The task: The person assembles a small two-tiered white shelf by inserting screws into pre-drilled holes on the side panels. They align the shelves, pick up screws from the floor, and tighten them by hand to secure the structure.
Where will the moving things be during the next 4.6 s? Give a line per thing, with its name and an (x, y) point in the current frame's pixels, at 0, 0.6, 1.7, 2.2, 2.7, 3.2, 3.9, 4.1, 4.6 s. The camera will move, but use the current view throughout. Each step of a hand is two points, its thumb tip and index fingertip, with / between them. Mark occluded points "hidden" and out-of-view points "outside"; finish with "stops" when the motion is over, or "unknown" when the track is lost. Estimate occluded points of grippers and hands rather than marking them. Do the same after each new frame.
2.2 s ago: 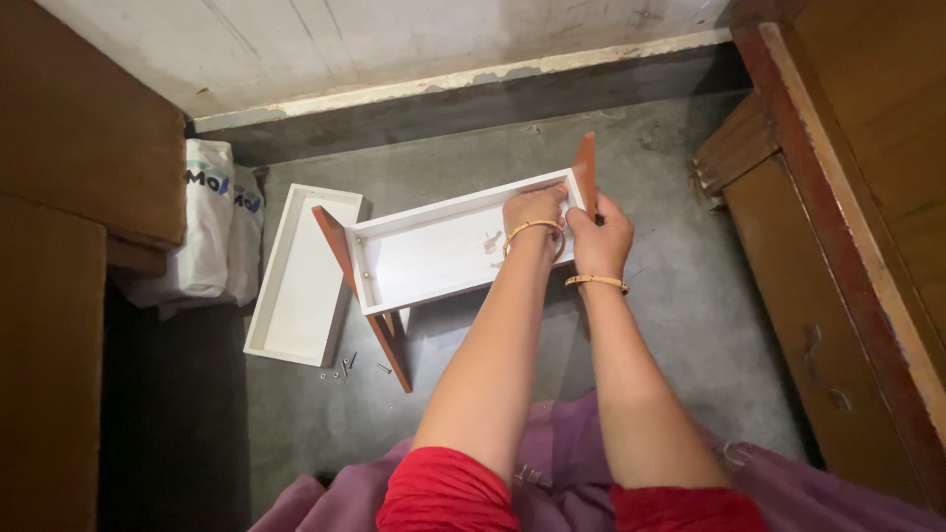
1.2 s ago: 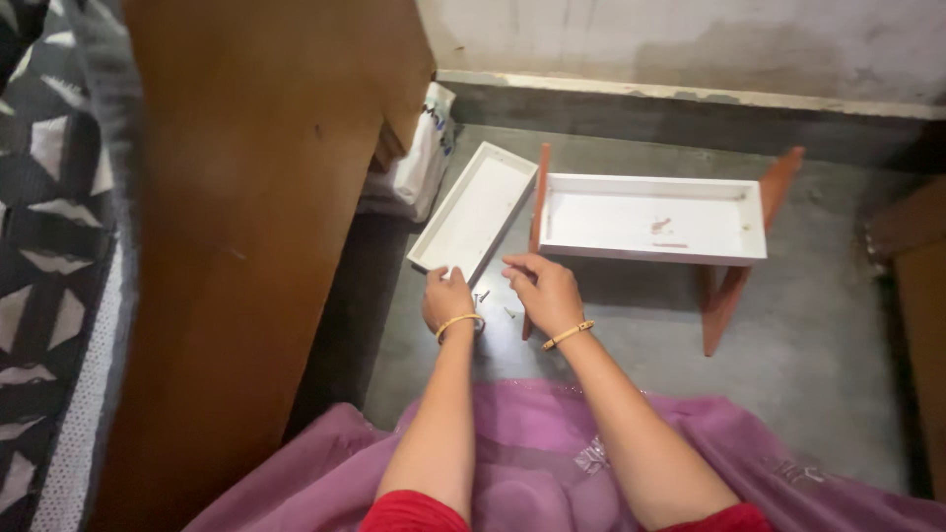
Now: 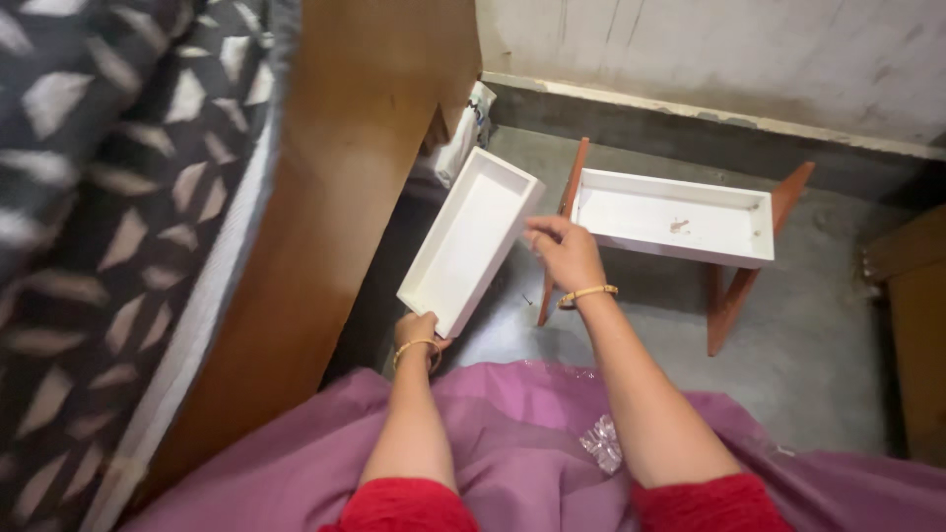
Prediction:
white rectangular shelf tray: (471, 244) (615, 286) (629, 329) (626, 319) (615, 315) (614, 320) (603, 321) stops
small metal screw: (490, 299) (490, 299) (490, 299) (490, 299) (490, 299) (490, 299) (490, 294) (492, 297) (518, 307)
left hand: (434, 316)/(437, 313) (519, 325)/(506, 312) (549, 339)/(537, 313) (552, 324)/(541, 306) (546, 327)/(535, 315) (534, 320)/(531, 327) (488, 300)/(482, 302) (488, 302)/(483, 304) (528, 295)/(524, 295)
right hand: (532, 233)/(529, 222) (739, 310)/(743, 299) (708, 362)/(713, 357) (705, 352)/(697, 355) (689, 343)/(695, 351) (690, 352)/(697, 360) (655, 281)/(662, 296) (651, 276)/(658, 293) (590, 290)/(590, 298)

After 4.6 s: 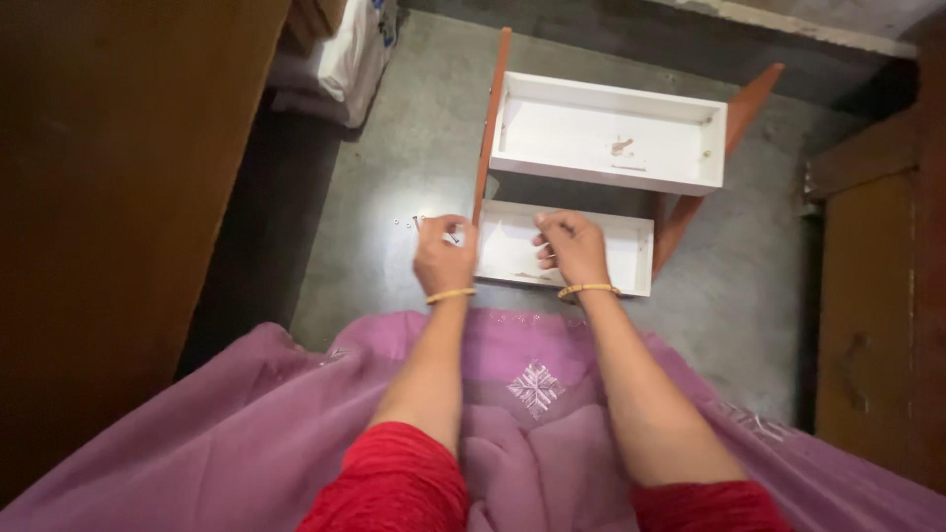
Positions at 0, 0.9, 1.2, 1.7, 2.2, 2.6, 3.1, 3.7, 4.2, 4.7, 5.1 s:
small metal screw: (452, 238) (680, 233) (699, 255) (682, 250) (677, 249) (675, 254) hidden hidden hidden hidden hidden
left hand: (464, 223)/(460, 222) (593, 282)/(591, 260) (547, 295)/(551, 286) (550, 288)/(558, 287) (556, 287)/(566, 285) (557, 284)/(568, 283) (552, 284)/(563, 282) (561, 281)/(569, 268) (432, 224)/(430, 224) (405, 231)/(399, 221) (403, 228)/(398, 227)
right hand: (540, 217)/(539, 227) (688, 241)/(687, 233) (702, 249)/(705, 244) (690, 243)/(688, 235) (682, 244)/(683, 239) (681, 248)/(679, 243) (670, 251)/(669, 240) (666, 252)/(691, 239) (515, 239)/(514, 232) (489, 251)/(487, 244) (490, 251)/(487, 244)

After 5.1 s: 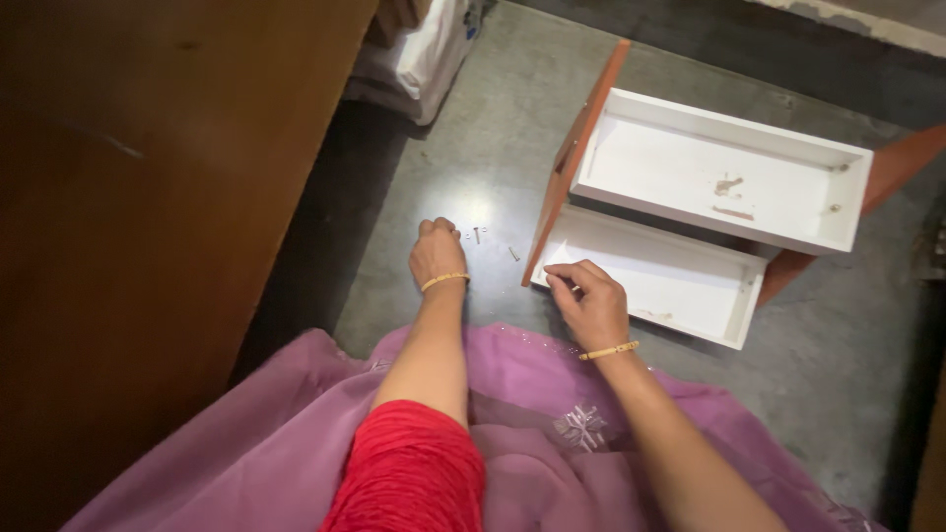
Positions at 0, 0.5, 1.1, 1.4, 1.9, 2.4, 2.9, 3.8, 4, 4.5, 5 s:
tiny metal nut: (452, 231) hidden hidden hidden (751, 298) (746, 289) (757, 292) (762, 294) stops
left hand: (456, 231)/(451, 228) (536, 247)/(534, 240) (728, 278)/(724, 281) (726, 279)/(724, 281) (751, 294)/(747, 292) (740, 289)/(737, 283) (752, 294)/(748, 283) (755, 296)/(758, 290) (755, 295)/(755, 289) (755, 296)/(750, 297) (756, 298)/(761, 291)
right hand: (551, 278)/(549, 269) (592, 291)/(590, 282) (806, 315)/(817, 299) (733, 325)/(781, 309) (748, 315)/(775, 306) (756, 316)/(775, 308) stops

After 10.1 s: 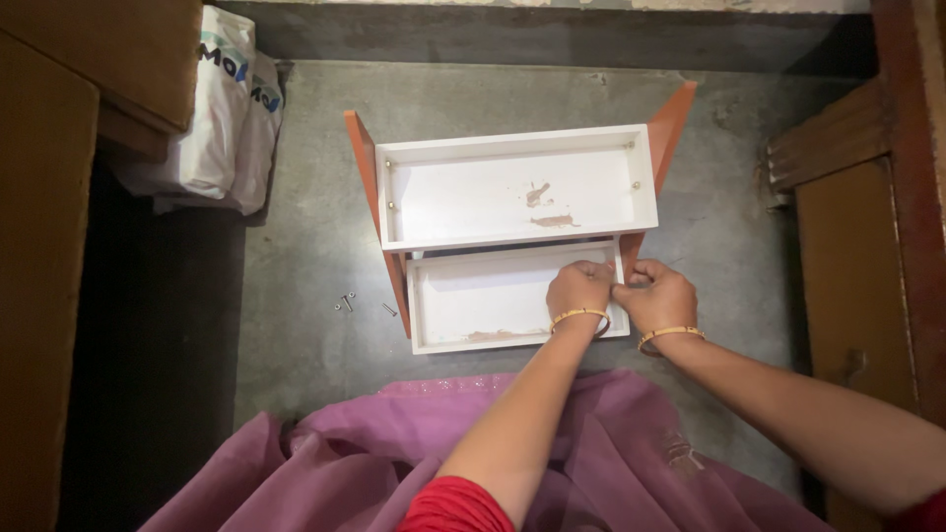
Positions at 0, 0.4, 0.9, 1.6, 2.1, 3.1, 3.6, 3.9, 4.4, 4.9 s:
small metal screw: (390, 309) (390, 309) (390, 309) hidden hidden (599, 310) (637, 271) (633, 278) stops
left hand: (609, 267)/(602, 276) (609, 268)/(611, 268) (607, 277)/(604, 260) (390, 298)/(389, 293) (382, 311)/(390, 307) (591, 318)/(599, 308) (643, 327)/(603, 280) (642, 322)/(613, 275) (632, 315)/(613, 285) (628, 318)/(611, 297)
right hand: (618, 287)/(631, 268) (620, 288)/(631, 270) (621, 286)/(631, 263) (460, 316)/(448, 310) (467, 332)/(459, 332) (615, 306)/(598, 308) (652, 267)/(645, 272) (641, 267)/(634, 273) (641, 276)/(634, 274) (636, 279)/(632, 276)

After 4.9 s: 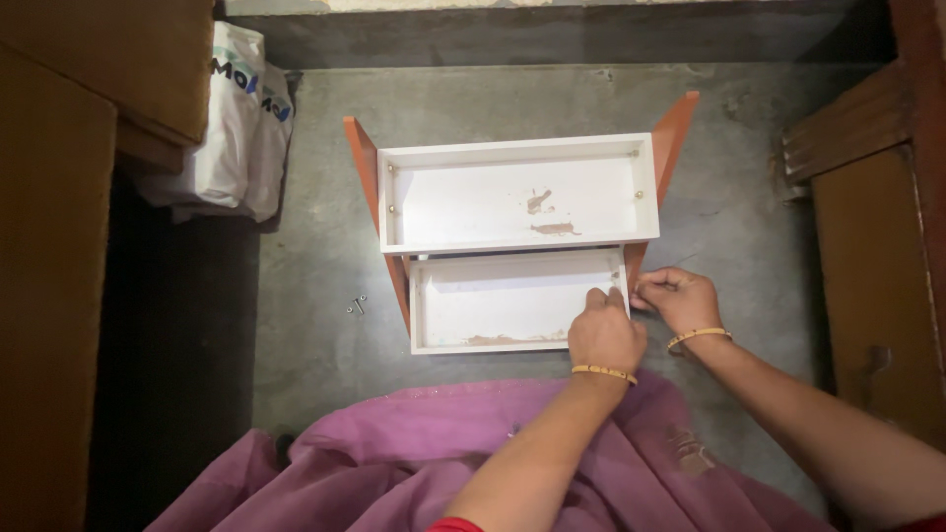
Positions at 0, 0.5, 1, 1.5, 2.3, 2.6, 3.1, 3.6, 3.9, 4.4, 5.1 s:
tiny metal nut: (364, 299) (364, 299) (364, 299) (364, 299) (364, 299) hidden hidden hidden (353, 296) (538, 286) (609, 293)
left hand: (633, 325)/(616, 303) (628, 322)/(612, 291) (606, 341)/(608, 298) (596, 350)/(608, 315) (422, 289)/(420, 285) (366, 304)/(356, 291) (365, 299)/(363, 297) (371, 307)/(365, 304) (354, 296)/(351, 294) (537, 292)/(536, 285) (609, 290)/(604, 288)
right hand: (643, 284)/(640, 281) (646, 285)/(651, 255) (641, 290)/(638, 286) (637, 288)/(629, 289) (529, 324)/(527, 317) (520, 322)/(518, 315) (528, 329)/(525, 323) (535, 329)/(531, 324) (540, 327)/(537, 323) (622, 293)/(658, 276) (611, 316)/(633, 296)

